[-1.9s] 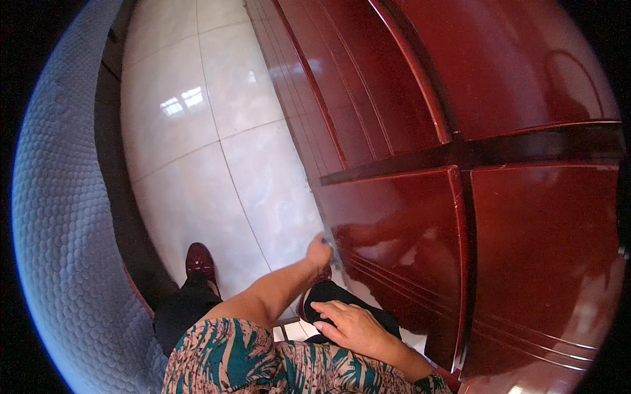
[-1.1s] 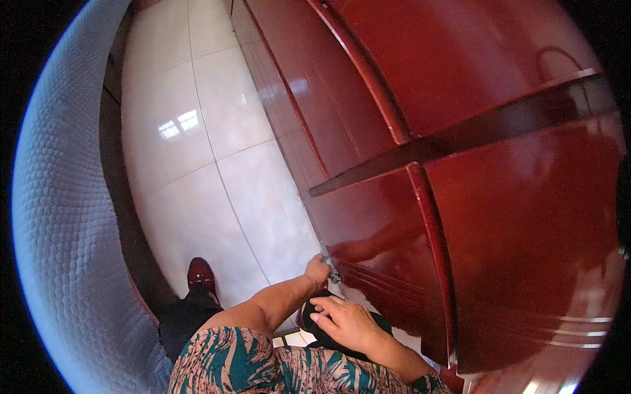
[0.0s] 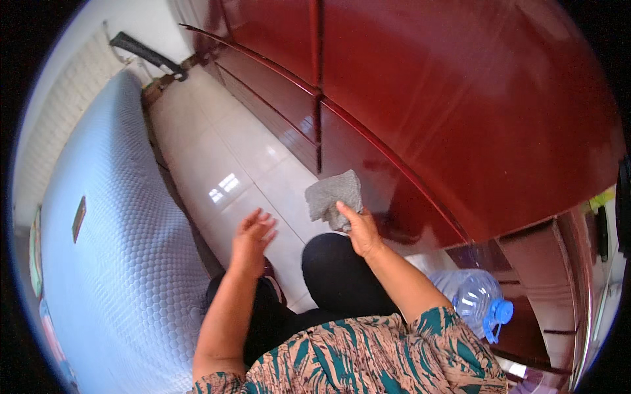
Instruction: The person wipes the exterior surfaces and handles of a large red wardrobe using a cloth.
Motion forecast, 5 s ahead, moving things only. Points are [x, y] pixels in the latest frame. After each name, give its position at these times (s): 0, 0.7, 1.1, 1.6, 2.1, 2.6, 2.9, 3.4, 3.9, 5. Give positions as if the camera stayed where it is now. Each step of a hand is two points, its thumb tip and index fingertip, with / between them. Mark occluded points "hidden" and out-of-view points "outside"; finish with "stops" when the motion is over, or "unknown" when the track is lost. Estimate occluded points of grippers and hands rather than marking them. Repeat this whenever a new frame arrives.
gray cleaning cloth: [334, 196] [388, 269] [388, 271] [368, 246] [332, 206] [355, 231] [361, 231] [378, 229] [320, 252] [324, 253]
left hand: [262, 222]/[260, 210] [254, 218]/[257, 210] [270, 222]/[276, 216] [281, 227]/[286, 219] [279, 227]/[284, 220] [280, 229]/[286, 221] [287, 226]/[292, 221] [280, 221]/[283, 215] [302, 242]/[314, 229] [316, 257]/[323, 246]
right hand: [339, 204]/[335, 199] [396, 264]/[391, 264] [391, 269]/[388, 267] [378, 243]/[370, 245] [337, 203]/[334, 205] [361, 228]/[355, 230] [398, 275]/[396, 275] [388, 230]/[387, 224] [331, 257]/[326, 226] [344, 248]/[345, 239]

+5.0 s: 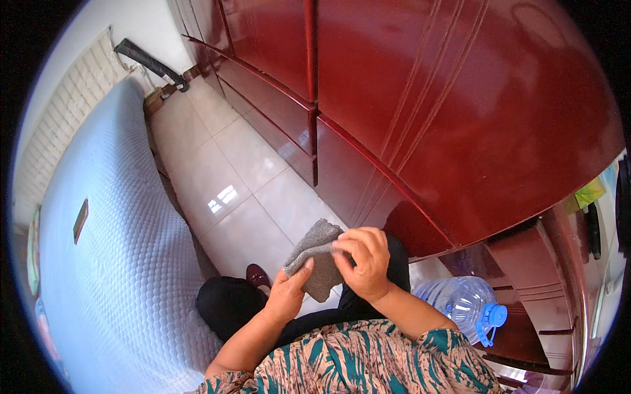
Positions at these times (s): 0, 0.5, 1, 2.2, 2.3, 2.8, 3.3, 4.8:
gray cleaning cloth: [317, 258] [320, 263] [319, 267] [302, 250] [302, 252] [311, 262] [316, 264] [315, 256]
left hand: [309, 262]/[317, 253] [320, 276]/[314, 238] [313, 273]/[317, 239] [260, 242]/[292, 233] [263, 244]/[293, 235] [280, 260]/[304, 240] [300, 263]/[307, 246] [309, 269]/[300, 240]
right hand: [336, 253]/[337, 245] [328, 258]/[329, 253] [331, 251]/[330, 247] [321, 275]/[330, 260] [321, 273]/[329, 261] [325, 259]/[326, 248] [328, 247]/[332, 233] [324, 249]/[333, 242]

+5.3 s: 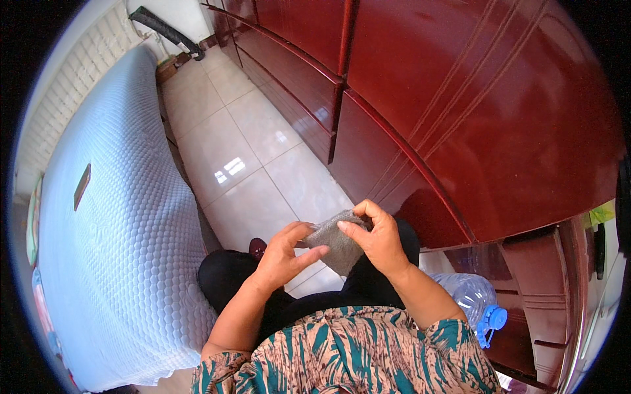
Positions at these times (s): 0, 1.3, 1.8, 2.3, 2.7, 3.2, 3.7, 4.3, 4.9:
gray cleaning cloth: [336, 240] [320, 225] [319, 225] [316, 225] [305, 240] [301, 241] [305, 256] [312, 246] [325, 241]
left hand: [321, 249]/[318, 238] [306, 234]/[315, 218] [313, 252]/[317, 221] [292, 231]/[313, 217] [277, 219]/[307, 215] [275, 218]/[293, 198] [284, 222]/[300, 205] [296, 234]/[299, 201] [314, 255]/[315, 242]
right hand: [341, 225]/[351, 222] [341, 221]/[337, 221] [335, 224]/[345, 202] [331, 241]/[334, 229] [303, 302]/[295, 295] [334, 231]/[339, 220] [313, 243]/[315, 233] [336, 233]/[340, 227] [342, 243]/[345, 238]

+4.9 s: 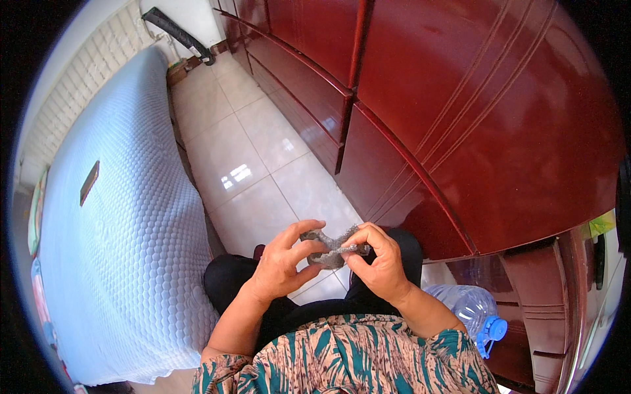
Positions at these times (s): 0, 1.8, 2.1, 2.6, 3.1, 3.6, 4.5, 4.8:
gray cleaning cloth: [331, 249] [315, 243] [319, 241] [309, 257] [321, 250] [314, 228] [313, 227] [318, 218]
left hand: [320, 263]/[321, 251] [299, 241]/[311, 227] [309, 252]/[312, 230] [297, 236]/[304, 222] [296, 234]/[316, 234] [293, 226]/[313, 223] [282, 231]/[299, 227] [301, 228]/[313, 226]
right hand: [347, 252]/[351, 247] [333, 239]/[321, 243] [336, 240]/[327, 236] [344, 234]/[325, 222] [346, 233]/[328, 219] [316, 265]/[316, 238] [326, 266]/[315, 250] [329, 254]/[318, 240]

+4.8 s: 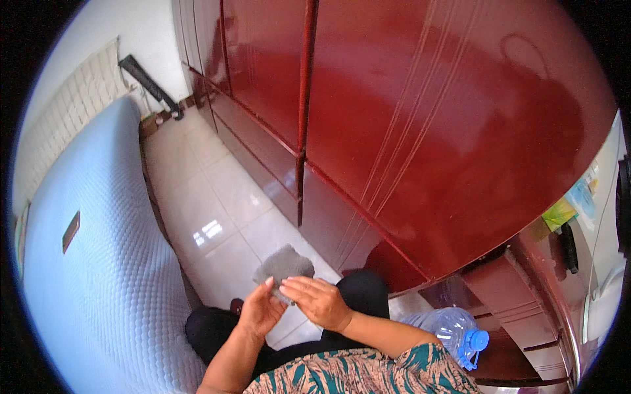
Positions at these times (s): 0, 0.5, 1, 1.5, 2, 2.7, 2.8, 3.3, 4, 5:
gray cleaning cloth: [284, 268] [284, 166] [323, 104] [514, 65] [538, 5] [330, 165] [320, 164] [381, 233] [422, 269] [415, 247]
left hand: [269, 278]/[281, 276] [296, 182]/[287, 171] [356, 116]/[316, 95] [525, 140]/[529, 60] unknown
right hand: [297, 299]/[285, 288] [299, 288]/[293, 277] [296, 307]/[293, 302] [297, 304]/[293, 300] [295, 302]/[292, 298] [298, 302]/[297, 299] [298, 305]/[295, 300] [291, 297]/[282, 289] [297, 301]/[289, 291] [294, 301]/[287, 292]

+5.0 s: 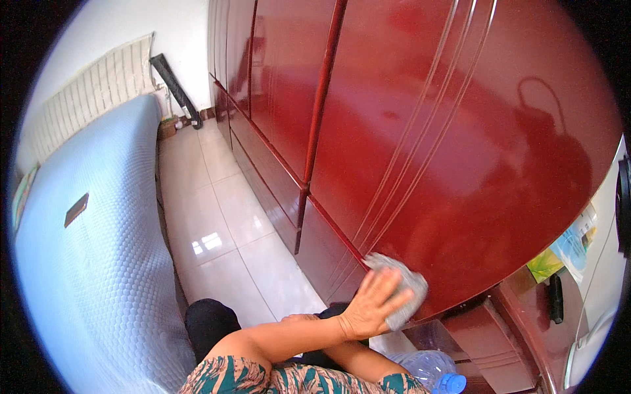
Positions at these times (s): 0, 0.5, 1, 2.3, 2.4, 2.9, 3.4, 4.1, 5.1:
gray cleaning cloth: [398, 288] [422, 211] [309, 210] [312, 242] [309, 247] [305, 274] [312, 290] [293, 269] [290, 182]
left hand: [386, 313]/[405, 290] [412, 244]/[426, 212] [320, 228]/[310, 203] [317, 247]/[309, 233] [314, 249]/[309, 240] [304, 267]/[310, 271] [308, 286]/[315, 289] [286, 262]/[295, 265] [308, 199]/[290, 177]
right hand: [277, 323]/[271, 314] [278, 320]/[272, 309] [284, 330]/[283, 324] [282, 343]/[280, 335] [282, 342]/[278, 335] [280, 350]/[285, 350] stops

